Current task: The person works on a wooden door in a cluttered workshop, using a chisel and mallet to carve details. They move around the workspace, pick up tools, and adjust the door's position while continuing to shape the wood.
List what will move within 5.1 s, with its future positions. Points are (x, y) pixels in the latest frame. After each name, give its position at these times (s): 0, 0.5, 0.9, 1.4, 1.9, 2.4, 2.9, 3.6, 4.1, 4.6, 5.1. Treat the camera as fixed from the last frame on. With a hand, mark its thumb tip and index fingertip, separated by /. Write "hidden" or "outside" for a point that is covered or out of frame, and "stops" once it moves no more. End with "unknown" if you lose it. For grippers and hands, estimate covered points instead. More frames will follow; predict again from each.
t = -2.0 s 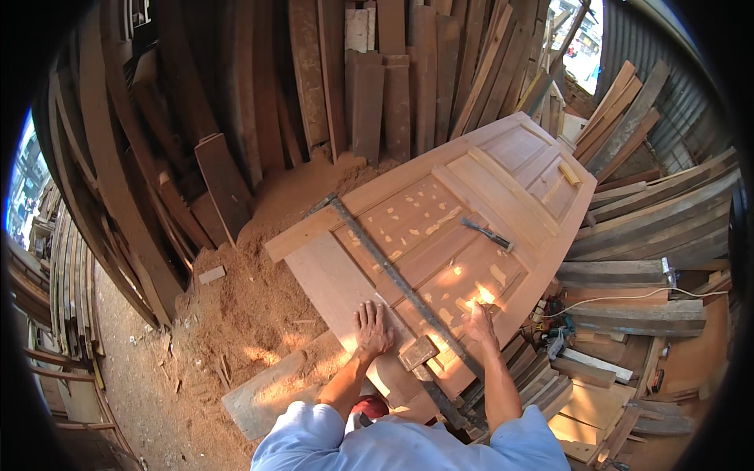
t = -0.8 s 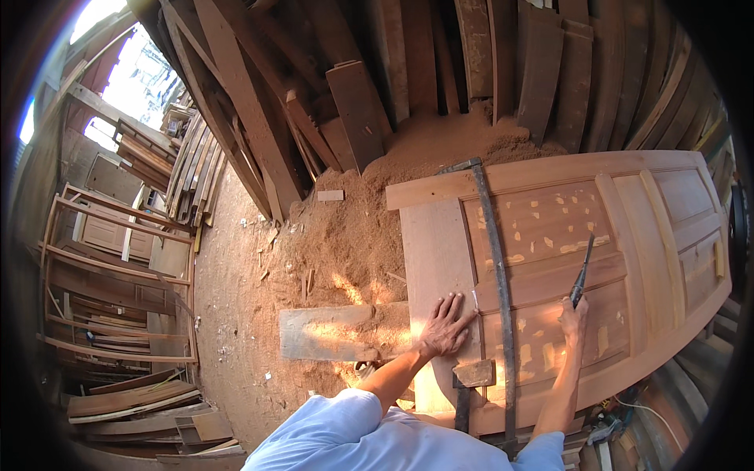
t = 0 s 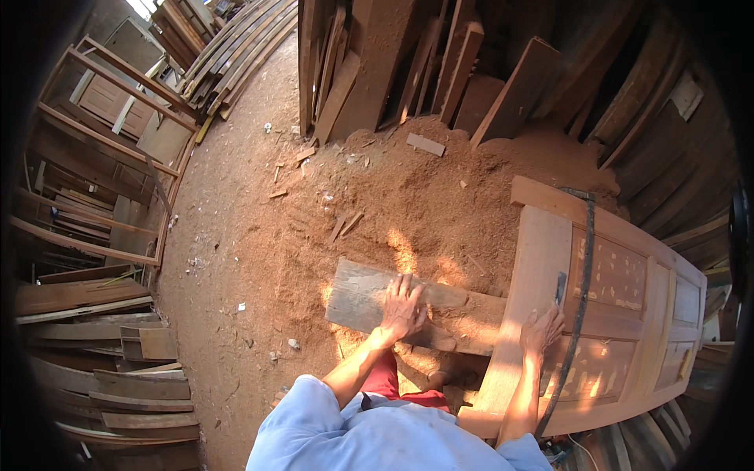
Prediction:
steel chisel with dark handle: (560, 294) (560, 294) (560, 294) (560, 294) (560, 294) (560, 294) (554, 306) (412, 308) (377, 277) (351, 280) (363, 286)
hatchet-style hammer with wedge head: (523, 402) (523, 402) (523, 402) (523, 402) (523, 402) (523, 402) (523, 402) (523, 402) (523, 398) (545, 377) (562, 433)
small pale wooden stick: (351, 224) (351, 224) (360, 223) (358, 213) (366, 236) (376, 303) (388, 312) (390, 339) stops
left hand: (426, 309)/(425, 283) (345, 246)/(340, 235) (358, 231)/(355, 219) (356, 206)/(358, 198) (353, 221)/(354, 219) (361, 318)/(351, 315) (396, 329)/(390, 333) (423, 323)/(418, 303) (391, 280)/(386, 273) (375, 267)/(363, 265) (384, 274)/(373, 275)
right hand: (535, 312)/(553, 303) (454, 280)/(462, 277) (454, 290)/(459, 287) (451, 287)/(456, 283) (448, 279)/(453, 279) (515, 317)/(530, 305) (546, 331)/(559, 327) (520, 368)/(536, 350) (512, 407)/(520, 402) (518, 390)/(531, 382) (517, 417)/(540, 396)

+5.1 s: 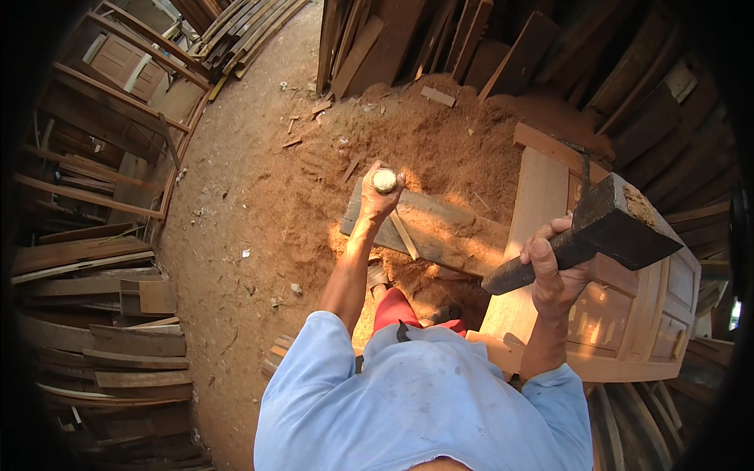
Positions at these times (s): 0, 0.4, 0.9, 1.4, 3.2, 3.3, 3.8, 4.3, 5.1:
steel chisel with dark handle: (384, 184) (388, 183) (385, 191) (386, 198) (448, 277) (447, 277) (459, 309) (454, 293) (513, 256)
hatchet-style hammer with wedge head: (586, 241) (595, 245) (607, 233) (629, 175) (455, 241) stops
small pale wooden stick: (403, 233) (403, 233) (403, 233) (403, 233) (432, 267) (431, 265) (425, 284) (434, 267) (428, 245)
left hand: (403, 174)/(393, 176) (408, 175)/(395, 181) (406, 182)/(396, 186) (407, 189)/(398, 189) (424, 260)/(425, 280) (421, 261)/(421, 274) (424, 263)/(429, 289) (428, 265)/(423, 283) (425, 251)/(434, 256)
right hand: (540, 242)/(555, 223) (550, 241)/(564, 223) (564, 223)/(580, 204) (572, 133)/(586, 124) (445, 285)/(451, 284) (444, 284)/(452, 283) (454, 322)/(449, 324) (446, 297)/(453, 296) (495, 262)/(500, 268)

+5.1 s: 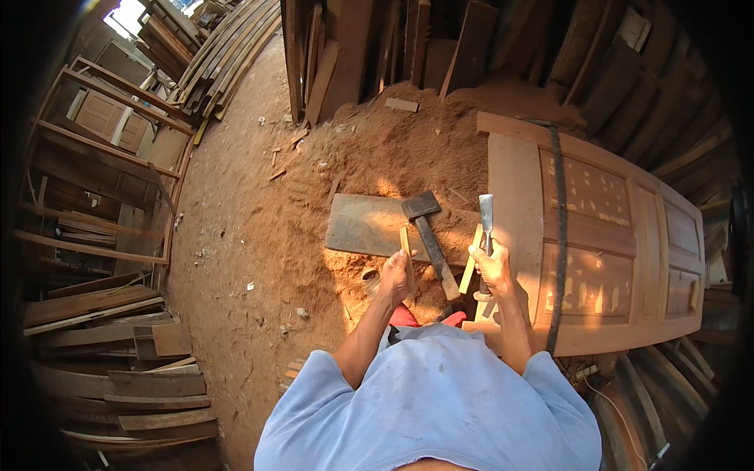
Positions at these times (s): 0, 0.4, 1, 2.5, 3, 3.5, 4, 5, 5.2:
steel chisel with dark handle: (488, 239) (529, 244) (432, 263) (365, 222) (328, 222) (323, 211) (336, 209) stops
hatchet-style hammer with wedge head: (429, 235) (429, 235) (429, 235) (429, 235) (429, 235) (417, 222) (420, 228) (410, 175) (411, 172)
small pale wooden stick: (405, 245) (384, 241) (372, 238) (369, 220) (370, 233) stops
thin split wooden strip: (470, 261) (495, 262) (531, 263) stops
left hand: (404, 251)/(415, 255) (378, 238)/(377, 242) (438, 288)/(446, 251) (375, 228)/(371, 226) (341, 212)/(333, 216) (339, 198)/(332, 202) (352, 200)/(345, 203) stops
right hand: (472, 249)/(479, 254) (523, 258)/(530, 261) (431, 251)/(425, 254) (392, 225)/(391, 224) (397, 258)/(401, 261) (414, 245)/(425, 236) (428, 252)/(437, 246) (411, 220)/(417, 215) (410, 217)/(418, 211)

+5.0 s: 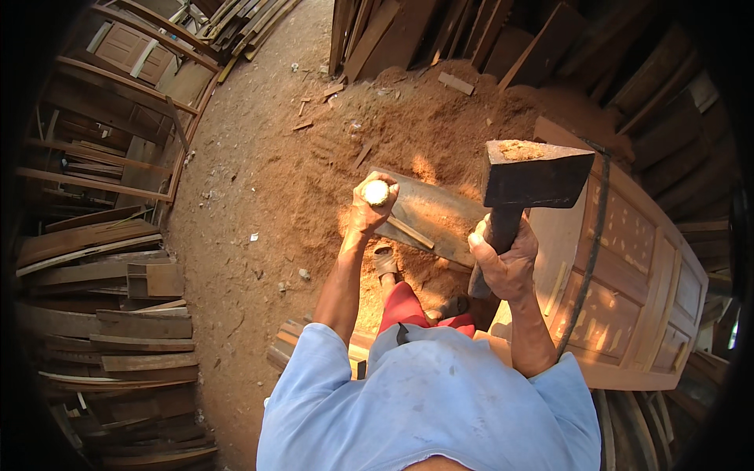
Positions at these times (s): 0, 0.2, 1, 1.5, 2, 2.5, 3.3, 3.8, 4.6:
steel chisel with dark handle: (376, 194) (375, 194) (385, 212) (385, 223) (378, 204) (384, 206) (387, 219) (453, 246) (475, 269)
hatchet-style hammer with wedge head: (515, 206) (517, 201) (559, 217) (551, 237) (366, 222) (525, 209) (456, 218) (472, 261) (472, 261)
small pale wooden stick: (410, 232) (410, 232) (410, 232) (410, 232) (410, 232) (410, 232) (410, 232) (431, 252) (461, 270)
left hand: (397, 187)/(393, 185) (397, 187)/(392, 185) (405, 203)/(400, 199) (404, 211)/(397, 206) (397, 207)/(392, 190) (404, 199)/(399, 195) (405, 208)/(401, 198) (493, 315)/(514, 311) (431, 259)/(426, 264)
right hand: (477, 237)/(486, 233) (479, 235)/(489, 230) (490, 229)/(500, 221) (473, 217)/(488, 203) (436, 229)/(440, 218) (467, 216)/(472, 224) (446, 240)/(454, 236) (464, 252)/(460, 252) (466, 259)/(462, 262)

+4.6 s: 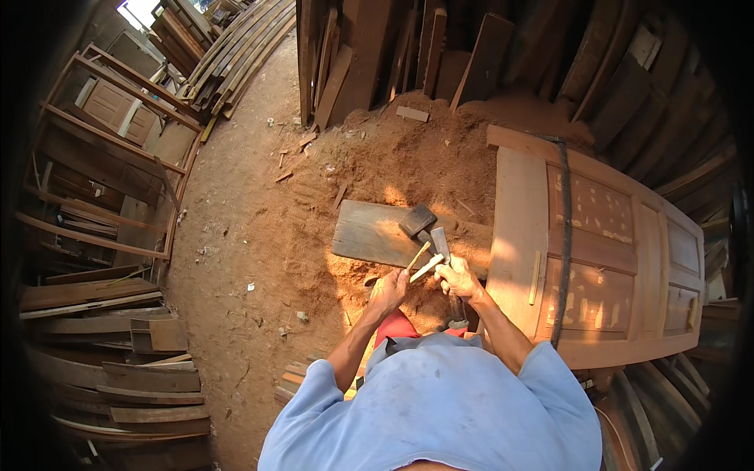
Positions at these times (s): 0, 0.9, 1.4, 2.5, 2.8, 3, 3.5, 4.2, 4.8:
steel chisel with dark handle: (449, 273) (454, 283) (446, 279) (365, 289) (374, 301) (404, 308) (379, 283) (373, 283) (405, 279)
small pale wooden stick: (425, 268) (423, 260) (404, 196) (388, 208) (394, 227) (398, 275) (404, 199) (400, 200) (390, 211)
thin wooden splinter: (416, 258) (322, 260) hidden hidden hidden hidden hidden hidden hidden
left hand: (407, 272)/(404, 279) (425, 264)/(420, 229) (409, 202)/(420, 212) (397, 213)/(411, 223) (398, 238)/(409, 235) (399, 272)/(407, 272) (411, 202)/(419, 215) (404, 211)/(410, 218) (401, 211)/(411, 220)
right hand: (438, 265)/(436, 269) (464, 243)/(462, 255) (470, 249)/(463, 240) (378, 247)/(368, 251) (388, 266)/(378, 269) (424, 293)/(412, 293) (395, 242)/(385, 244) (385, 242)/(375, 245) (431, 239)/(421, 239)

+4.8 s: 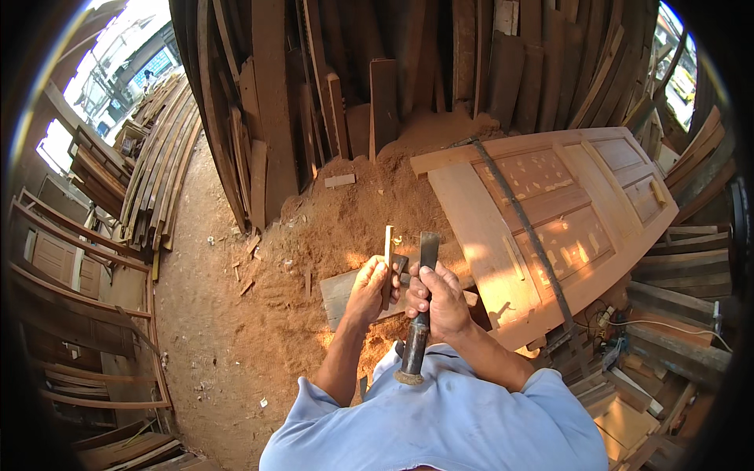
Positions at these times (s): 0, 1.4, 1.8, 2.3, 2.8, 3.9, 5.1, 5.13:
steel chisel with dark handle: (421, 310) (407, 335) (450, 328) (410, 340) (412, 331) (423, 336) (466, 333) (457, 331)
small pale wooden stick: (388, 259) (406, 249) (383, 297) (412, 255) (392, 249) (414, 274) (392, 311) (386, 293)
left hand: (383, 263)/(395, 266) (389, 266)/(401, 275) (376, 310)/(386, 318) (399, 275)/(405, 282) (386, 266)/(399, 261) (406, 295)/(409, 294) (384, 326)/(392, 329) (385, 314)/(394, 317)
right hand: (424, 268)/(416, 273) (401, 300)/(393, 308) (459, 290)/(447, 292) (407, 304)/(399, 312) (412, 297)/(401, 299) (421, 309)/(411, 317) (476, 302)/(466, 309) (466, 298)/(457, 305)

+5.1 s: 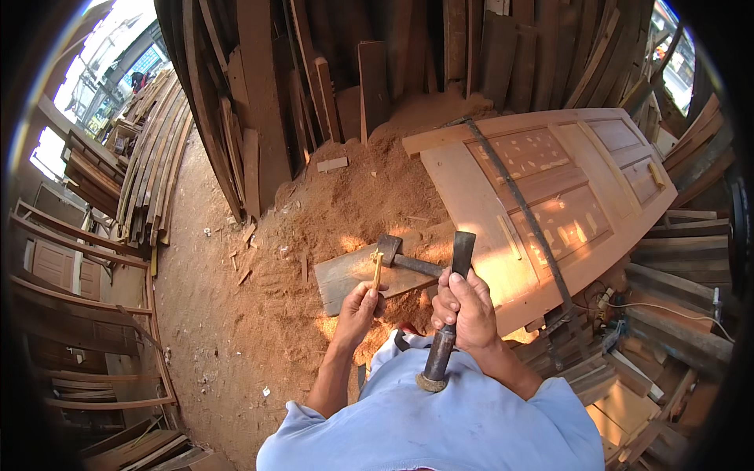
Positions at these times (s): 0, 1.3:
steel chisel with dark handle: (449, 312) (409, 322)
small pale wooden stick: (377, 274) (411, 227)
left hand: (377, 296)/(387, 299) (396, 248)/(408, 249)
right hand: (457, 277)/(448, 284) (404, 285)/(395, 296)

